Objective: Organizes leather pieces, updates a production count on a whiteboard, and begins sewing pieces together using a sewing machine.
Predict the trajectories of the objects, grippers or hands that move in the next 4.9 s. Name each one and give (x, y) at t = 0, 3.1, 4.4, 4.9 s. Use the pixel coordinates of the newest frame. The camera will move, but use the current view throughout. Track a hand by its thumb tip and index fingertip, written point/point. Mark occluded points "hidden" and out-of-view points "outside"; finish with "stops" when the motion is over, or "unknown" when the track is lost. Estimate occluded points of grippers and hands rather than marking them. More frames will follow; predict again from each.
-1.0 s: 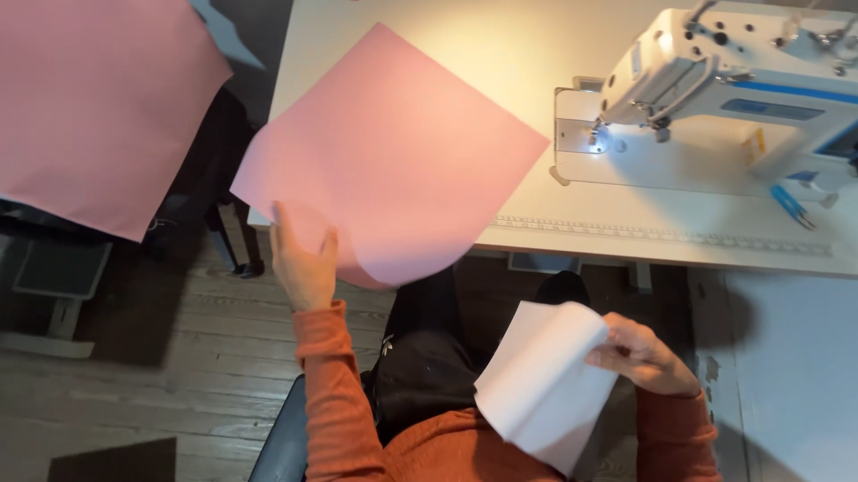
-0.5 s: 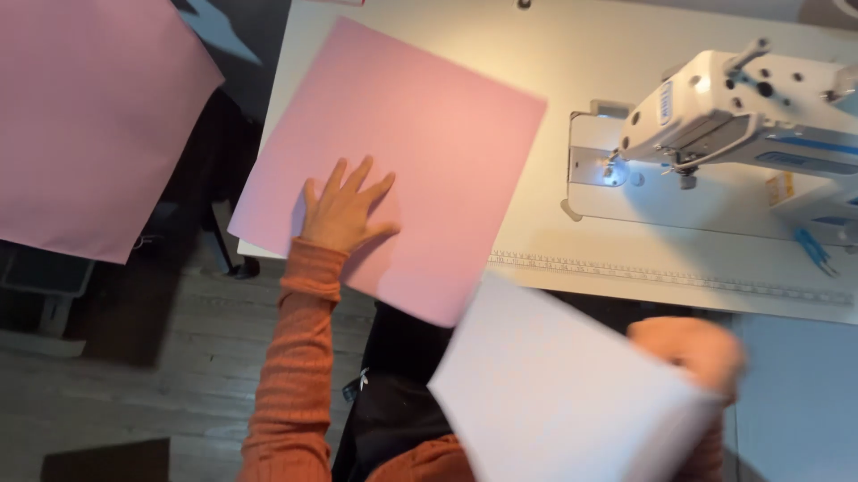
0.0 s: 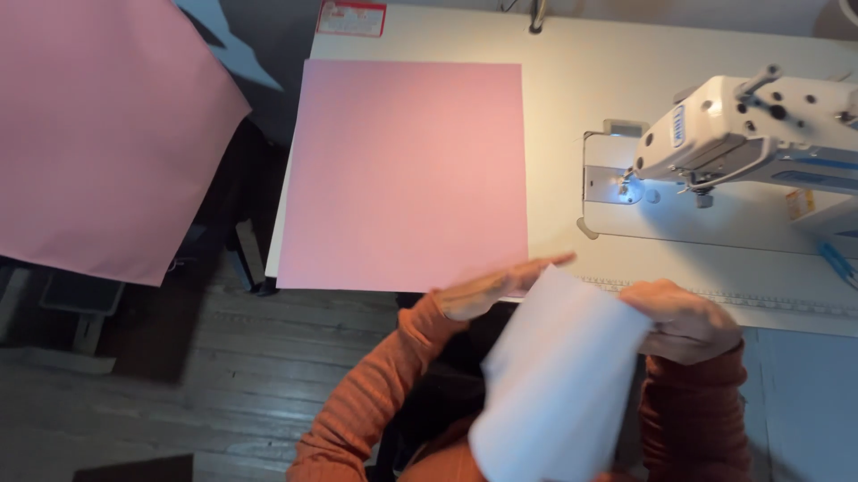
white leather strip with black end: (556, 382) (481, 191) stops
left hand: (508, 276)/(558, 253) (503, 75)/(487, 64) unknown
right hand: (608, 330)/(609, 292) (501, 331)/(501, 360) (503, 324)/(502, 354) (499, 325)/(505, 356)

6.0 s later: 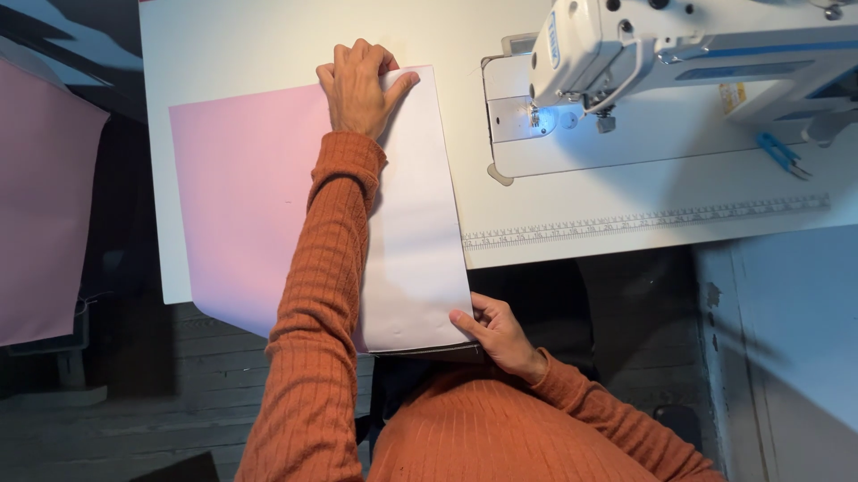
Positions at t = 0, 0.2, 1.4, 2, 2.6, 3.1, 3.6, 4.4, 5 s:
pink square leather piece: (306, 214) (309, 231) (413, 208) (410, 214) (408, 210) (409, 209) (408, 211) (405, 203) (399, 202)
white leather strip with black end: (408, 228) (418, 240) (504, 249) (519, 232) (519, 232) (519, 231) (525, 232) (519, 226) (517, 227)
left hand: (419, 79)/(390, 74) (429, 86)/(406, 85) (534, 120)/(511, 120) (530, 122)/(507, 121) (515, 131)/(501, 121) (514, 127)/(500, 123) (508, 127)/(501, 108) (515, 148)/(508, 118) (519, 126)/(492, 117)
right hand: (455, 316)/(442, 305) (464, 332)/(451, 321) (534, 355)/(536, 352) (525, 188)/(530, 121) (483, 172)/(527, 111) (487, 168)/(527, 115) (479, 163)/(499, 94) (534, 209)/(545, 165) (534, 208)/(543, 164)

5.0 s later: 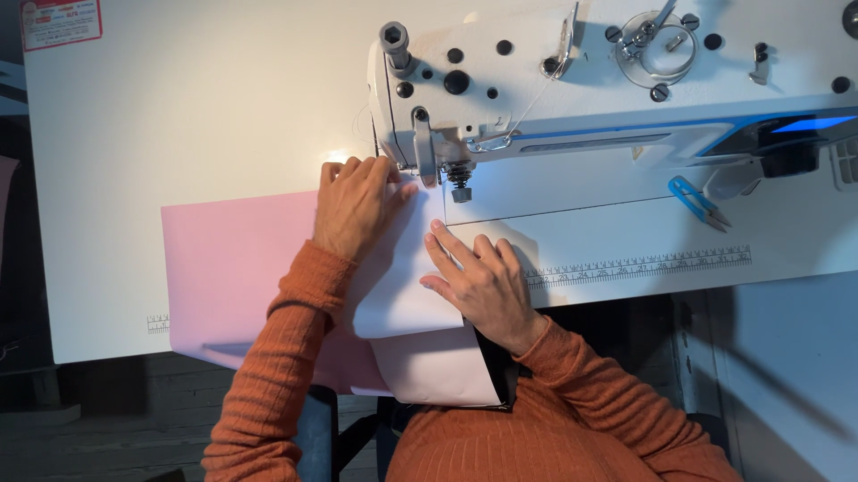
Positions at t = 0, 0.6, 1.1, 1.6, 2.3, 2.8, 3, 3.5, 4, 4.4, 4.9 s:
left hand: (416, 192)/(388, 182) (412, 184)/(396, 183) (410, 177)/(395, 174) (410, 174)/(396, 171) (413, 174)/(398, 171) (411, 176)/(405, 169) (422, 184)/(413, 177) (434, 195)/(422, 179) stops
right hand: (428, 283)/(434, 238) (426, 281)/(431, 236) (424, 272)/(427, 230) (424, 268)/(426, 226) (425, 266)/(425, 224) (427, 266)/(429, 224) (452, 240)/(451, 203) (479, 178)/(486, 160) (510, 195)/(519, 160) (537, 188)/(555, 169) (670, 213)/(695, 185)

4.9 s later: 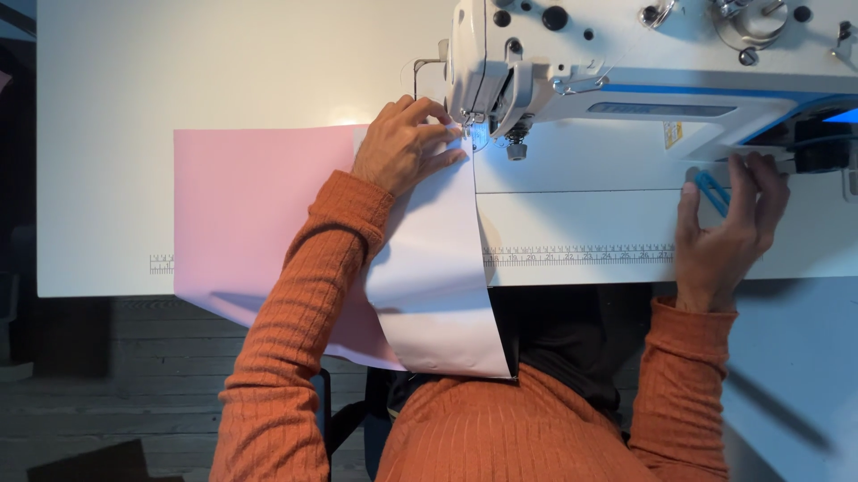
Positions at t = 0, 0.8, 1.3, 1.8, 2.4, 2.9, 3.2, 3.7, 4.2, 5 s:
pink square leather piece: (290, 241) (293, 234) (297, 235) (293, 241) (289, 238) (294, 244) (295, 242) (305, 229) (313, 217) (323, 209)
white leather strip with black end: (426, 260) (428, 258) (425, 259) (423, 269) (423, 250) (424, 257) (422, 254) (421, 242) (425, 230) (428, 225)
left hand: (463, 157)/(454, 139) (463, 158)/(456, 141) (461, 158)/(457, 140) (464, 162)/(458, 139) (460, 173)/(461, 133) (458, 176)/(461, 138) (458, 179)/(457, 140) (458, 162)/(458, 126) (463, 131)/(445, 106) (442, 98)/(445, 78)
right hand: (695, 201)/(724, 175) (695, 190)/(725, 168) (474, 313)/(484, 310) (444, 342)/(446, 305) (463, 325)/(450, 321) (469, 327)/(453, 328) (464, 326)/(452, 325) (465, 320)/(459, 326) (469, 320)/(477, 337) (462, 327)/(466, 335)

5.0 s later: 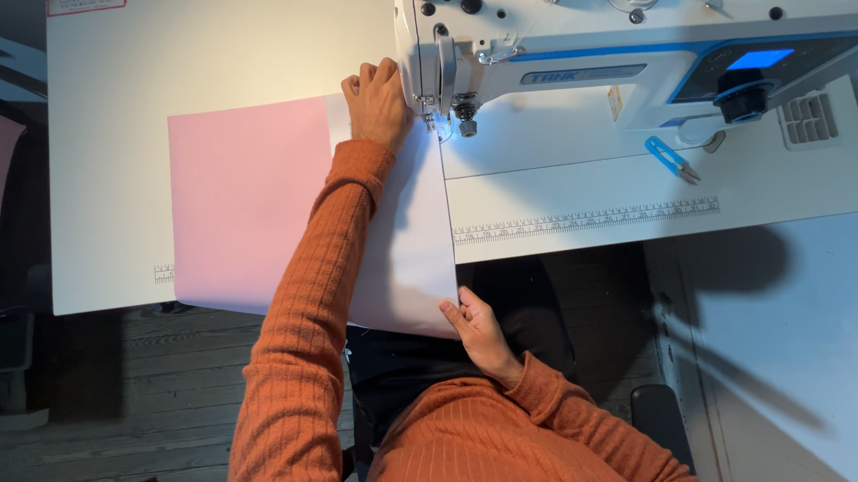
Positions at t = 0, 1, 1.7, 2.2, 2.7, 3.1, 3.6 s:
pink square leather piece: (303, 210) (307, 201) (305, 205) (309, 209) (306, 196) (305, 192) (307, 189)
white leather strip with black end: (402, 217) (407, 205) (405, 207) (409, 211) (408, 196) stops
left hand: (403, 102)/(403, 84) (405, 96)/(406, 43) (404, 78)/(403, 67) (414, 76)/(413, 58) (422, 77)/(419, 46) (424, 74)/(415, 32) (410, 53)/(413, 26)
right hand: (443, 306)/(448, 315) (443, 301)/(452, 314) (439, 286)/(428, 294) (440, 290)/(428, 297) (440, 288)/(435, 304) (439, 284)/(424, 286) (442, 284)/(426, 290)

